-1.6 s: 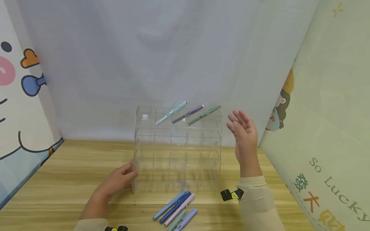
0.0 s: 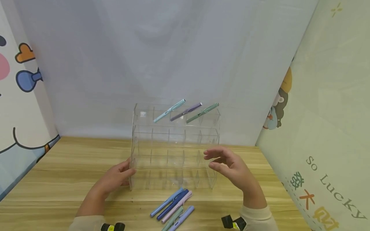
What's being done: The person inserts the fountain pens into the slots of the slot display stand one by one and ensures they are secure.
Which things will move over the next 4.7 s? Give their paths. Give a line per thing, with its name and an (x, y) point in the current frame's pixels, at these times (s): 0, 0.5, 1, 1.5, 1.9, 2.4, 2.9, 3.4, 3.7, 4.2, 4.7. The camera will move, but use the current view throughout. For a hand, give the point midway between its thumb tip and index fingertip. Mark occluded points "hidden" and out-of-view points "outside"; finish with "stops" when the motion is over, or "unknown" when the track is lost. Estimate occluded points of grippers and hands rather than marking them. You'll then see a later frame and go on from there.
lavender-blue fountain pen: (183, 218) (183, 218) (183, 218) (183, 218) (181, 219) (180, 220) (176, 220) (175, 216) (174, 212) (185, 204) (188, 184)
right hand: (205, 155) (186, 176) (185, 191) (186, 202) (187, 203) (189, 204) (192, 202) (190, 197) (187, 193) (186, 180) (188, 162)

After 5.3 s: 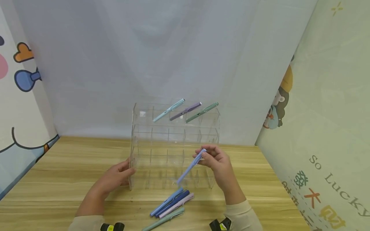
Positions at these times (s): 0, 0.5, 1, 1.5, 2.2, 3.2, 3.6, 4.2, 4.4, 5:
lavender-blue fountain pen: (191, 166) (202, 146) (198, 128) (184, 123) (172, 130) (168, 133) stops
right hand: (199, 149) (214, 138) (209, 122) (194, 115) (182, 119) (175, 124) (176, 124) (186, 124) (192, 129) (209, 139)

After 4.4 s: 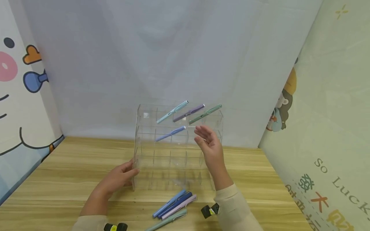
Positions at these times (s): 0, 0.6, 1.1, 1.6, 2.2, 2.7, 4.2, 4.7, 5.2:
pale pink fountain pen: (179, 207) (179, 207) (179, 207) (179, 207) (179, 207) (179, 207) (184, 201) (191, 194) (194, 180)
right hand: (195, 131) (212, 141) (225, 141) (210, 154) (189, 185) (188, 194) (195, 192) (195, 184) (195, 171)

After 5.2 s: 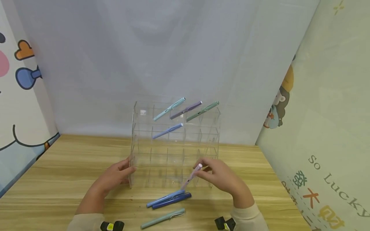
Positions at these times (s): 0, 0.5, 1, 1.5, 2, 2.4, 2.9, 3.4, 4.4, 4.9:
pale pink fountain pen: (191, 177) (203, 154) (213, 141) (207, 123) (195, 126) (188, 130) (186, 131) stops
right hand: (192, 168) (206, 146) (220, 134) (216, 117) (204, 119) (197, 123) (195, 124) (195, 125) (221, 134) (217, 145)

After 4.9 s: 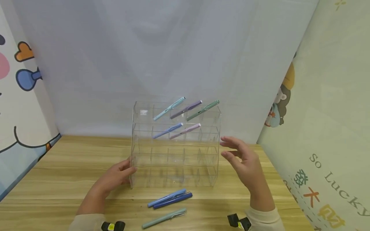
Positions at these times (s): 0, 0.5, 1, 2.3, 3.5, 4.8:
dark blue fountain pen: (173, 200) (173, 200) (173, 200) (173, 201) (179, 193) (207, 157)
right hand: (218, 144) (196, 170) (186, 186) (188, 192) (183, 176) (213, 141)

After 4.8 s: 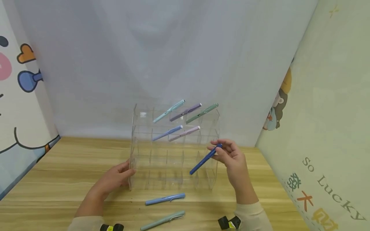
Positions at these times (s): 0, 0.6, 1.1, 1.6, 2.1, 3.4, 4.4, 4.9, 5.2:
dark blue fountain pen: (206, 159) (218, 124) (206, 131) (200, 135) stops
right hand: (213, 143) (225, 113) (213, 120) (208, 125) (212, 125) (199, 155) (178, 205) (179, 209) (182, 205)

